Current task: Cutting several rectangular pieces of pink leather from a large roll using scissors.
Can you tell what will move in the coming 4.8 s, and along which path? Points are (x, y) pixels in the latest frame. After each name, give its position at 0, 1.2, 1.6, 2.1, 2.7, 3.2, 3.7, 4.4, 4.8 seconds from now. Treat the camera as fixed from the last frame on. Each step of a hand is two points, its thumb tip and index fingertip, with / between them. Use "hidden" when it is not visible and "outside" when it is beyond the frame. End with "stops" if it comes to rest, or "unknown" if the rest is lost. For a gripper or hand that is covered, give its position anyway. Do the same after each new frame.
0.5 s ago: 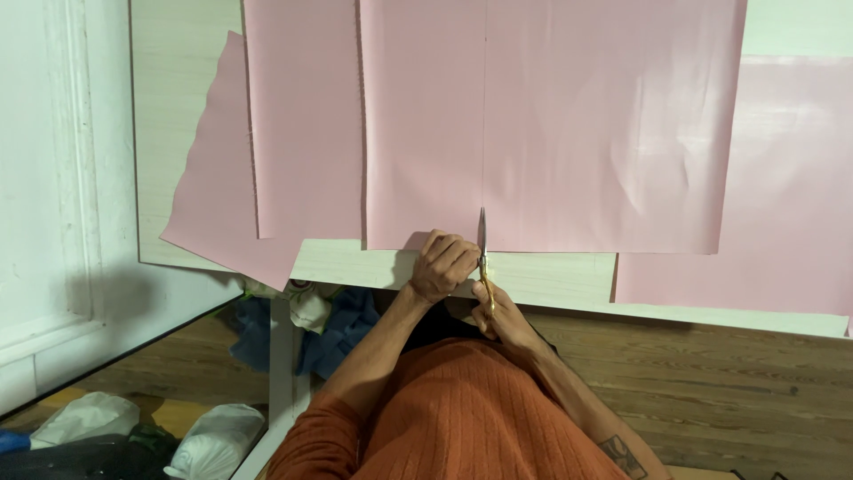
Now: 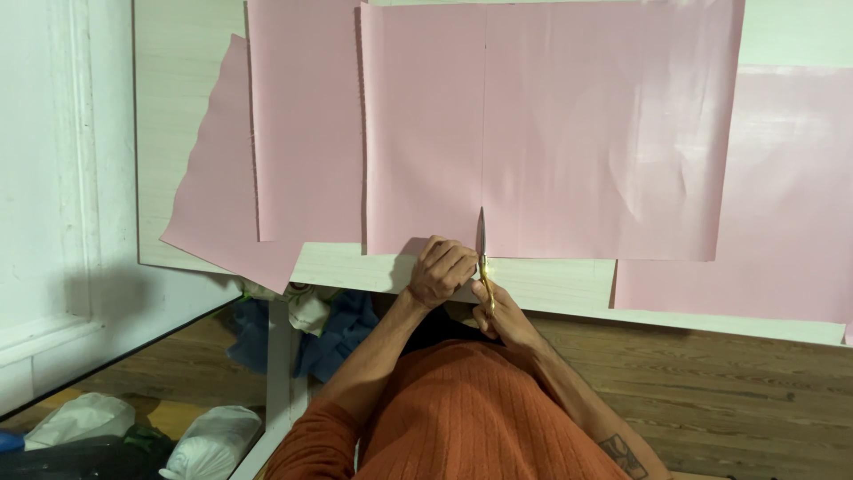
gold-handled scissors: (482, 263) (482, 246) (483, 243) (479, 240) (479, 226) (480, 208) (479, 199) (480, 163) (481, 144)
wide pink leather sheet: (549, 131) (532, 139) (530, 144) (535, 135) (537, 134) (539, 137) (540, 150) stops
left hand: (477, 260)/(473, 258) (473, 268)/(472, 258) (479, 287)/(480, 249) (487, 294)/(483, 249) (488, 295)/(476, 242) (490, 297)/(479, 258) (487, 310)/(470, 282) (489, 310)/(475, 278) (488, 308)/(478, 270)
right hand: (478, 284)/(475, 299) (484, 257)/(465, 275) (492, 248)/(470, 265) (479, 253)/(468, 272) (477, 233)/(470, 256) (479, 218)/(473, 240) (480, 206)/(477, 232) (480, 167)/(467, 194) (480, 147)/(469, 177)

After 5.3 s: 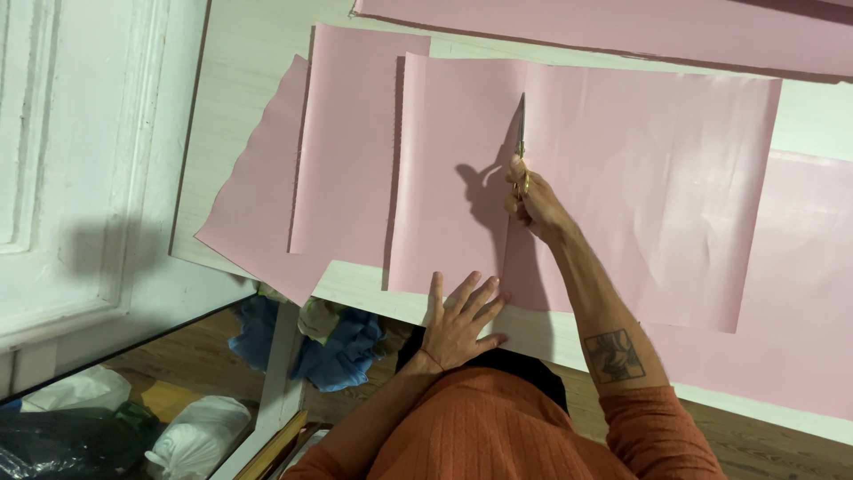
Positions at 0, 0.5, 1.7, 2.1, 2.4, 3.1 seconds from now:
gold-handled scissors: (520, 153) (522, 132) (737, 264) (753, 301) (842, 371) outside
wide pink leather sheet: (581, 191) (582, 192) (629, 222) (601, 233) (659, 276) (640, 268)
narrow pink leather piece: hidden (454, 171) (434, 200) (457, 267) stops
left hand: (506, 344)/(501, 299) (507, 342)/(494, 304) (443, 318)/(430, 272) (502, 310)/(496, 271) (527, 350)/(532, 304) (535, 369)/(529, 305)
right hand: (519, 157)/(504, 184) (523, 130)/(516, 164) (676, 264)/(711, 265) (701, 304)/(735, 314) (772, 356)/(801, 369) (802, 425)/(831, 442)

